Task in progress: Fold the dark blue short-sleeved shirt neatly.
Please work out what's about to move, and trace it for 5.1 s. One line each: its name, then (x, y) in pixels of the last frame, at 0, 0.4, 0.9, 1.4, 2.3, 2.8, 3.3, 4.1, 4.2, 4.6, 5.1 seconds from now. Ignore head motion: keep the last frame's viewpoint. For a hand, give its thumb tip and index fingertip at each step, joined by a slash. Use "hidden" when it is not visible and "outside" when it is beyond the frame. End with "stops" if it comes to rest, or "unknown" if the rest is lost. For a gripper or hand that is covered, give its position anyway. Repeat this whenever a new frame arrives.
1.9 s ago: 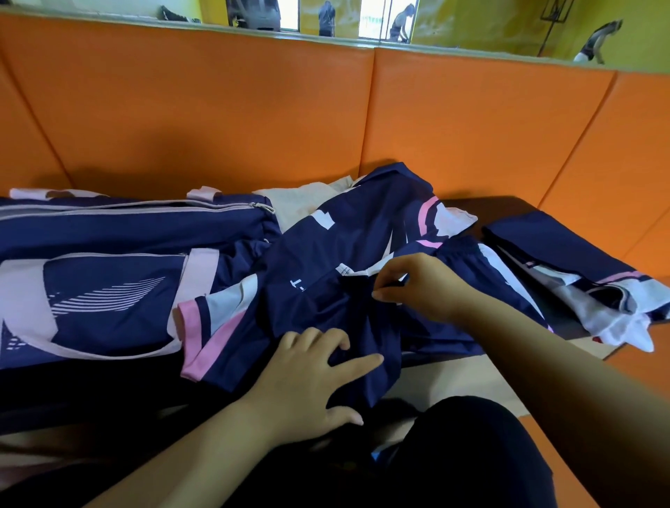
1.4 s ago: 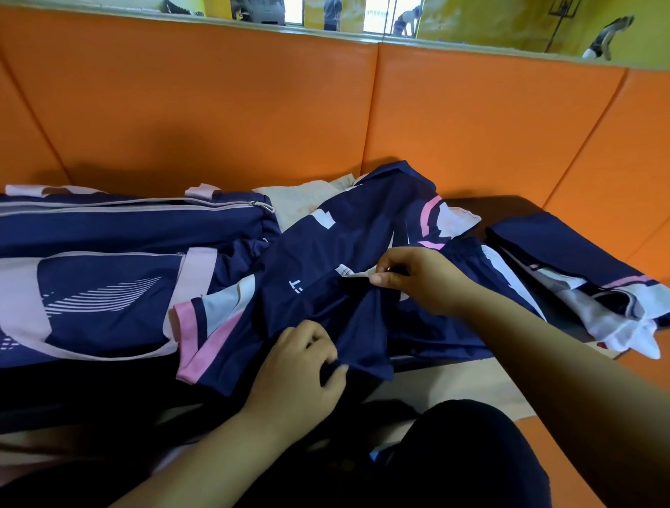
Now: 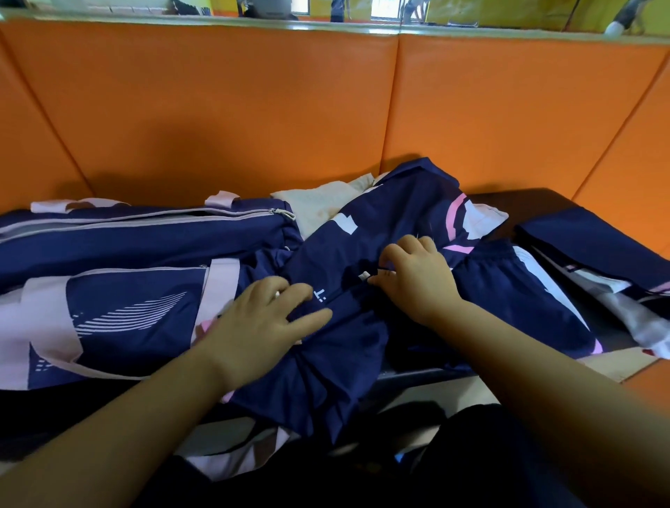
dark blue short-sleeved shirt: (343, 288) (343, 290) (342, 294) (352, 309) (370, 293) (334, 314) (378, 262) (411, 242) stops
left hand: (288, 334)/(318, 307) (262, 313)/(297, 328) (270, 347)/(304, 343) (260, 445)/(326, 358) (312, 336)/(326, 322) (292, 294)/(271, 318) (380, 187)/(379, 195) (420, 167)/(415, 157) (414, 170)/(412, 155) (391, 227)/(386, 209) (362, 273)/(344, 264)
right hand: (373, 281)/(390, 266) (372, 389)/(349, 357) (374, 390)/(340, 367) (402, 397)/(374, 371) (416, 354)/(388, 346) (412, 304)/(413, 335) (461, 210)/(455, 220) (477, 193)/(477, 205) (478, 186)/(492, 192) (470, 228)/(495, 217) (437, 302)/(463, 273)

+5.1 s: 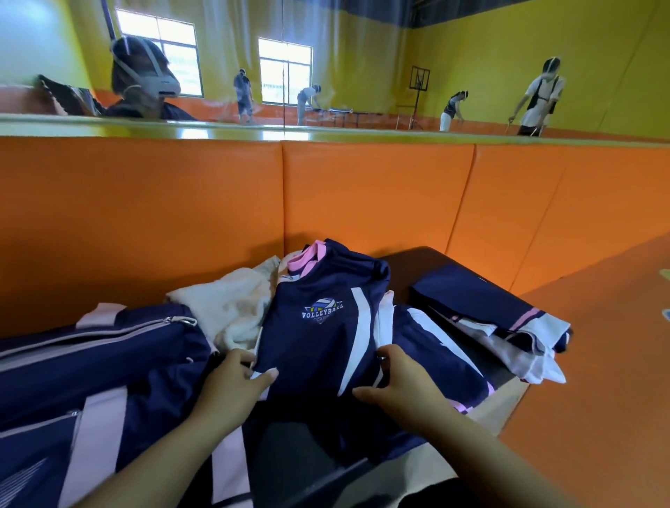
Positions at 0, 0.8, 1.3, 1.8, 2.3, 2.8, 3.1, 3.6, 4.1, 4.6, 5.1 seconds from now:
dark blue short-sleeved shirt: (322, 325) (318, 309) (325, 239) (267, 273) (257, 348) (321, 483) (373, 435) (429, 167) (422, 407) (410, 408) (384, 365)
left hand: (277, 368)/(257, 362) (257, 319)/(248, 313) (246, 169)/(244, 146) (121, 67)/(115, 17) (62, 138)/(71, 47) (80, 178)/outside unknown
right hand: (352, 387)/(371, 349) (373, 320)/(376, 322) (393, 147)/(395, 151) (357, 134)/(347, 74) (376, 153)/(363, 76) (535, 225)/(520, 183) (548, 194)/(557, 181) (567, 98)/(604, 85) (513, 450)/(524, 441) (488, 384)/(498, 379) (433, 318)/(440, 311)

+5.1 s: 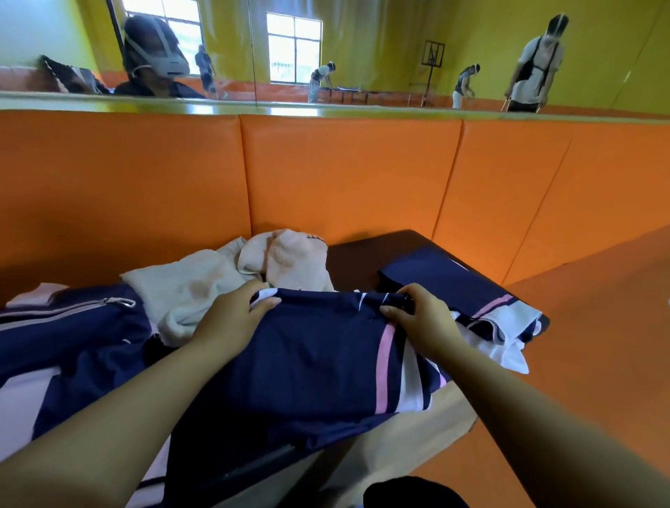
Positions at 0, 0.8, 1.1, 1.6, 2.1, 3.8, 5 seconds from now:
dark blue short-sleeved shirt: (330, 351) (318, 360) (317, 371) (321, 361) (337, 354) (457, 272) (419, 300)
left hand: (276, 294)/(275, 294) (313, 389)/(308, 361) (288, 448)/(305, 371) (263, 376)/(284, 374) (279, 319)/(296, 320) (357, 312)/(350, 303) outside
right hand: (384, 303)/(394, 296) (365, 392)/(373, 365) (390, 422)/(368, 374) (406, 382)/(373, 366) (416, 359)/(408, 350) (513, 285)/(513, 291) (142, 398)/(168, 362)

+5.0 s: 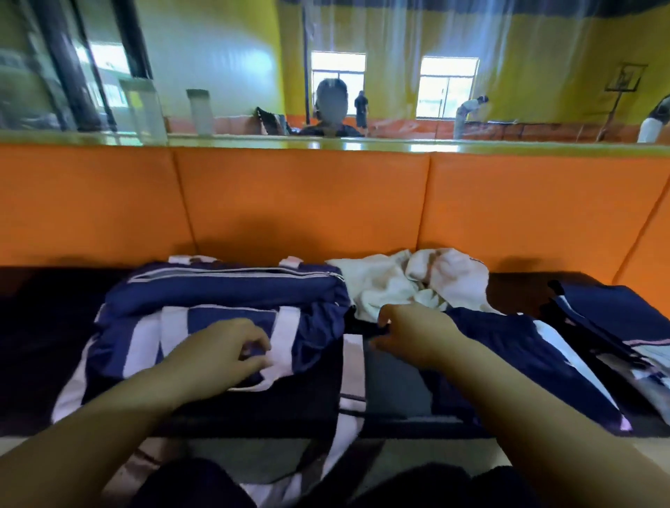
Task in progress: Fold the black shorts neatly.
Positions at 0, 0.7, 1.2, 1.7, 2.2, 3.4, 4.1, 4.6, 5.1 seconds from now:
black shorts: (47, 309) (47, 309) (47, 309) (47, 309) (28, 315) (231, 250) (320, 259) (358, 258) (379, 253)
left hand: (274, 360)/(269, 358) (51, 380)/(45, 379) (4, 356)/outside (8, 342)/(5, 331) outside (148, 131)/(121, 125) (299, 103)/(272, 70) (282, 121)/(280, 109) (269, 119)/(218, 102)
right hand: (369, 336)/(379, 320) (148, 323)/(152, 309) (85, 288)/(85, 275) (72, 320)/(76, 286) (60, 271)/(44, 258) (216, 126)/(196, 51) (456, 162)/(495, 155) (553, 64)/(581, 49) (579, 42)/outside

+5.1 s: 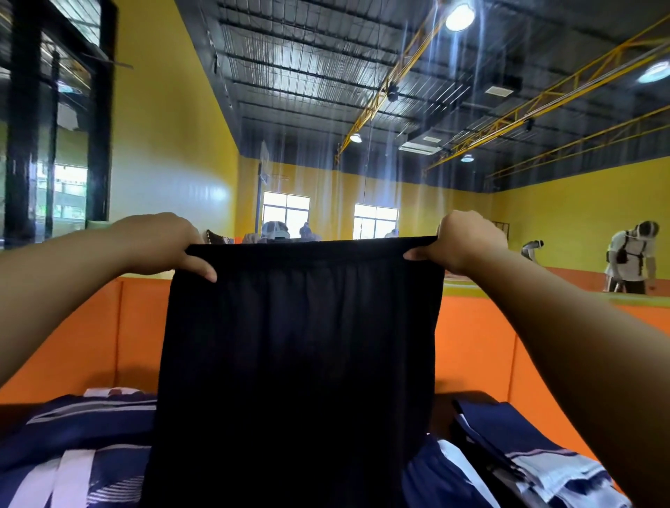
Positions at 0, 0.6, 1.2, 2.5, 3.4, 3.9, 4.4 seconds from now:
black shorts: (298, 377) (248, 389) (254, 384) outside outside outside outside
left hand: (222, 281)/(186, 267) (152, 253)/(124, 243) (125, 229)/(106, 233) (271, 418)/(265, 417) (298, 465)/(283, 434) outside/(267, 465) outside/(267, 502)
right hand: (402, 252)/(445, 250) (371, 291)/(389, 281) (382, 245)/(411, 241) (297, 422)/(295, 422) (325, 450)/(317, 433) (362, 442)/(347, 421) (377, 432)/(364, 417)

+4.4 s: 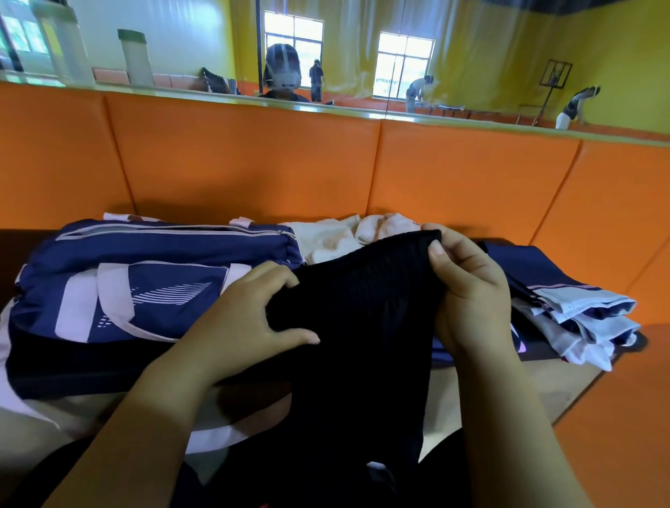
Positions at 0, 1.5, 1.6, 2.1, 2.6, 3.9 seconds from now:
black shorts: (361, 367) (343, 305) (349, 283) (412, 236) (526, 111) (450, 325)
left hand: (322, 339)/(303, 303) (303, 112)/(308, 49) (309, 78)/(320, 5) (381, 62)/(373, 24) (469, 87)/(488, 33) (416, 309)/(412, 275)
right hand: (427, 246)/(413, 230) (471, 153)/(469, 112) (505, 107)/(496, 80) (511, 63)/(539, 34) (624, 74)/outside (506, 321)/(516, 309)

